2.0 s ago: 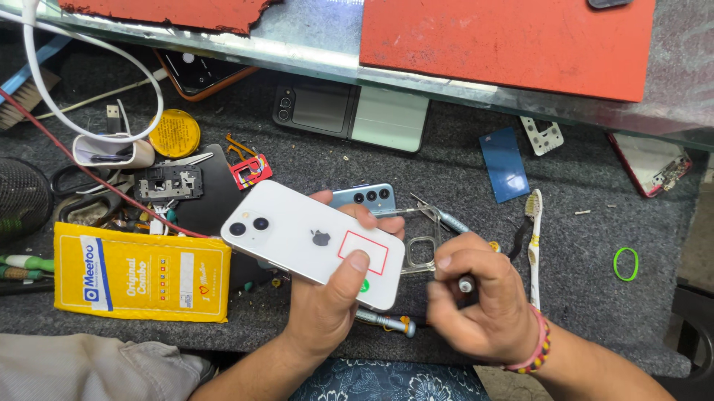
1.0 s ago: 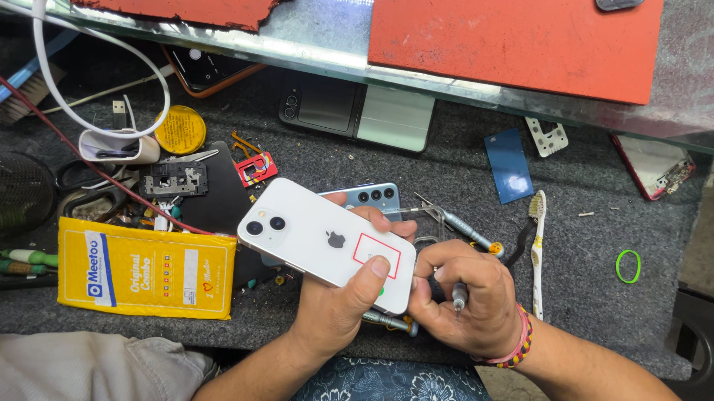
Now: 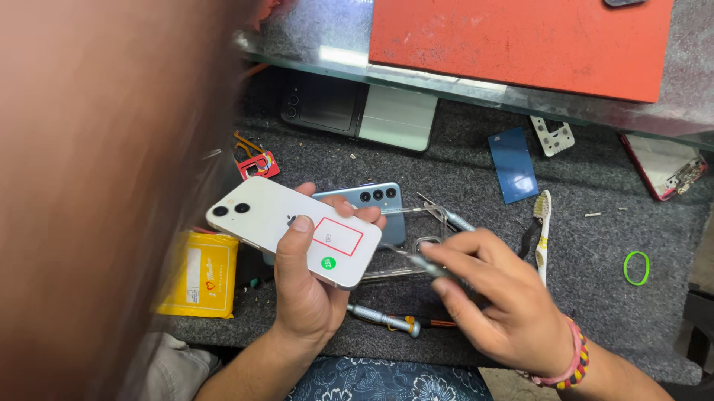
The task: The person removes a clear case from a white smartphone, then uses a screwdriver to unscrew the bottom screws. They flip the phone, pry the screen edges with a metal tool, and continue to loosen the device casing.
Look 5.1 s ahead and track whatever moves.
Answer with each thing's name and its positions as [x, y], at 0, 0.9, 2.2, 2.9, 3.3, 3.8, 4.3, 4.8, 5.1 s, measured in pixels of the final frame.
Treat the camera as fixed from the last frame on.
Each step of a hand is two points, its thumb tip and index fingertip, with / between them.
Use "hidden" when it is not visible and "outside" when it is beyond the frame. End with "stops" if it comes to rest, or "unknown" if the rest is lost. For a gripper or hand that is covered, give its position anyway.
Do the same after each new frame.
left hand: [301, 220]/[315, 186] [314, 225]/[317, 184] [329, 226]/[321, 183] [324, 224]/[315, 180] stops
right hand: [445, 290]/[431, 251] [448, 293]/[452, 276] [445, 298]/[446, 269] [440, 304]/[441, 258] [439, 291]/[440, 259] stops

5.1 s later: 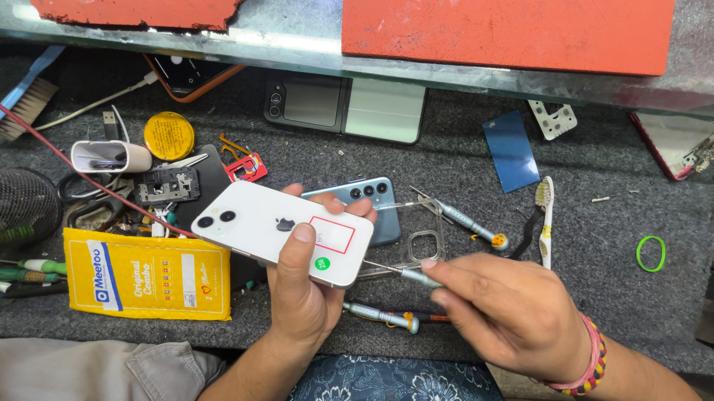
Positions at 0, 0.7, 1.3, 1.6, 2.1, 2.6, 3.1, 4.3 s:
white iPhone: [282, 234] [285, 233] [308, 242] [308, 244] [267, 241] [273, 239] [352, 256] [399, 349]
silver-blue precision screwdriver: [425, 280] [445, 265] [453, 282] [453, 288] [423, 286] [474, 202] [477, 187] [477, 187]
left hand: [305, 229]/[300, 186] [304, 229]/[303, 188] [356, 251]/[326, 192] [363, 258]/[326, 193] [302, 241]/[282, 191] [296, 240]/[290, 190] [364, 256]/[372, 215] outside/[431, 291]
right hand: [434, 300]/[430, 263] [451, 282]/[446, 247] [408, 286]/[423, 263] [404, 284]/[427, 262] [391, 281]/[402, 263] [443, 219]/[452, 192] [419, 295]/[417, 268] [460, 343]/[517, 337]

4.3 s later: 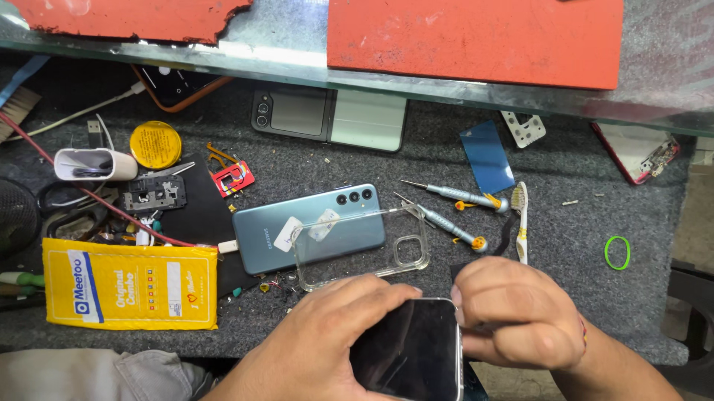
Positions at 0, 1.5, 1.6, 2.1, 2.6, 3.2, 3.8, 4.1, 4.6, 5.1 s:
white iPhone: [385, 351] [381, 343] [381, 341] [383, 337] [378, 329] [377, 327] [355, 297] [307, 322] [338, 332] [366, 342]
silver-blue precision screwdriver: [459, 195] [459, 195] [459, 195] [459, 195] [459, 195] [459, 195] [459, 195] [459, 195] [450, 191] [428, 192]
silver-blue precision screwdriver with orange cap: [443, 223] [443, 223] [443, 223] [443, 223] [443, 223] [443, 223] [443, 223] [443, 223] [450, 211] [440, 208]
clear phone case: [361, 248] [361, 248] [361, 248] [361, 248] [361, 248] [361, 248] [361, 248] [361, 248] [361, 248] [338, 256]
left hand: outside/[415, 294] outside/[412, 305] outside/[412, 305] [409, 398]/[408, 303] [412, 380]/[398, 299] [410, 371]/[387, 292] [375, 352]/[356, 259] [285, 314]/[309, 280] [326, 302]/[353, 293] [313, 301]/[406, 286]
right hand: [442, 343]/[493, 335] [449, 381]/[473, 372] [457, 388]/[470, 375] [463, 391]/[482, 380] [456, 373]/[465, 357] [440, 343]/[452, 331] [459, 267]/[494, 260] [478, 217]/[491, 207] [450, 226]/[453, 203] [419, 226]/[419, 209]

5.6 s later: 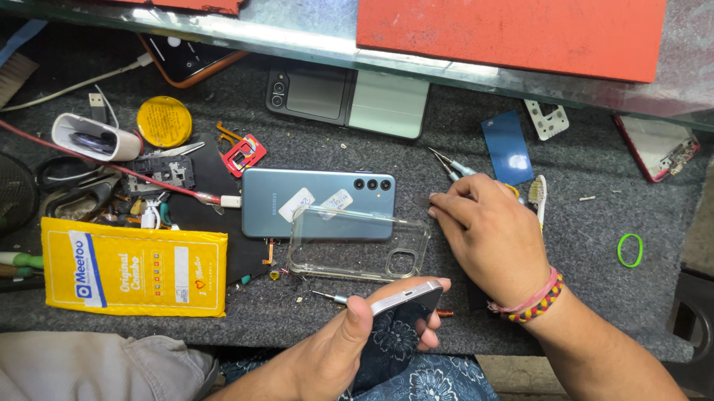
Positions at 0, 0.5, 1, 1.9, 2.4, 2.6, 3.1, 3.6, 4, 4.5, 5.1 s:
white iPhone: [390, 338] [386, 328] [386, 327] [386, 326] [385, 326] [383, 325] [384, 325] [384, 324] [385, 324] [380, 324] [379, 324]
thin metal pry blade: [435, 208] [429, 269] [422, 272] [433, 261] [440, 267] [447, 253] [434, 254] [437, 262] [433, 268] [419, 260] [415, 269]
left hand: [349, 299]/[438, 286] [345, 288]/[423, 258] [344, 287]/[421, 253] [347, 284]/[421, 259] [345, 284]/[421, 261] [342, 284]/[414, 252] [340, 286]/[412, 249] [341, 283]/[411, 249] [342, 281]/[415, 252] [343, 266]/[413, 248] [343, 267]/[417, 250]
right hand: [435, 214]/[436, 200] [449, 274]/[443, 261] [435, 283]/[431, 265] [457, 266]/[455, 254] [462, 260]/[463, 232] [465, 261]/[476, 254] [450, 267]/[449, 251] [453, 263]/[447, 252] [446, 283]/[452, 262] [434, 273]/[439, 258] [425, 292]/[422, 271]

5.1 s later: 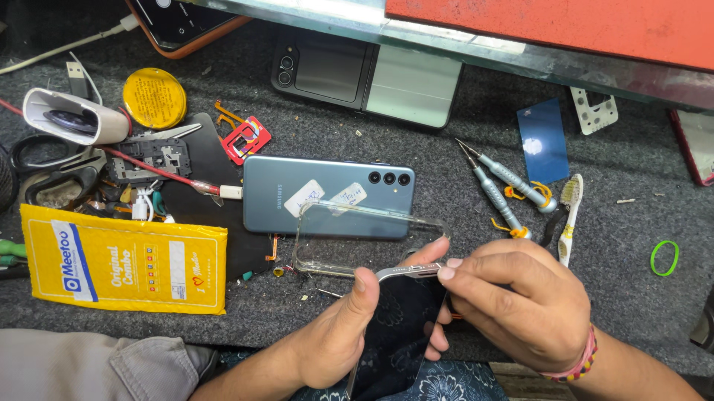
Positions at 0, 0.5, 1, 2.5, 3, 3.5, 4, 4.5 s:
white iPhone: [396, 329] [395, 333] [399, 333] [402, 335] [401, 335] [402, 330] [413, 346] [460, 275]
thin metal pry blade: [441, 274] [428, 291] [427, 295] [442, 287] [428, 290] [453, 236] [475, 192] [475, 192]
left hand: [360, 268]/[438, 247] [364, 301]/[438, 257] [366, 311]/[439, 261] [373, 302]/[444, 259] [371, 296]/[440, 258] [360, 270]/[421, 232] [430, 329]/[456, 279] [438, 333]/[420, 243]
right hand: [447, 295]/[447, 275] [463, 325]/[445, 292] [457, 325]/[446, 295] [460, 304]/[457, 283] [454, 312]/[452, 291] [484, 216]/[485, 199] [451, 314]/[444, 270] [507, 233]/[500, 192]

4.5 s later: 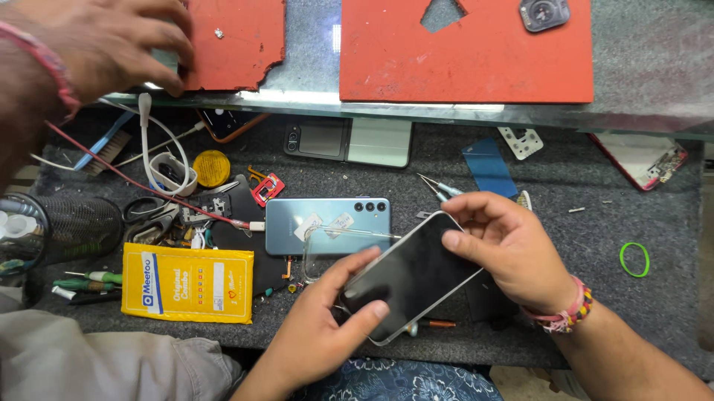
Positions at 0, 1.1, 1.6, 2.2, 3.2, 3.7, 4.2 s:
white iPhone: [413, 277] [376, 335] [375, 343] [373, 342] [367, 331] [354, 300] [365, 277]
left hand: [390, 317]/[382, 255] [399, 400]/[399, 291] [392, 400]/[398, 301] [388, 399]/[399, 308] [378, 393]/[386, 294] [358, 288]/[368, 254] [351, 267]/[367, 236]
right hand: [449, 244]/[442, 214] [431, 339]/[477, 337] [435, 345]/[474, 349] [443, 367]/[461, 366] [434, 307]/[478, 292] [425, 233]/[423, 210] [427, 234]/[425, 217]

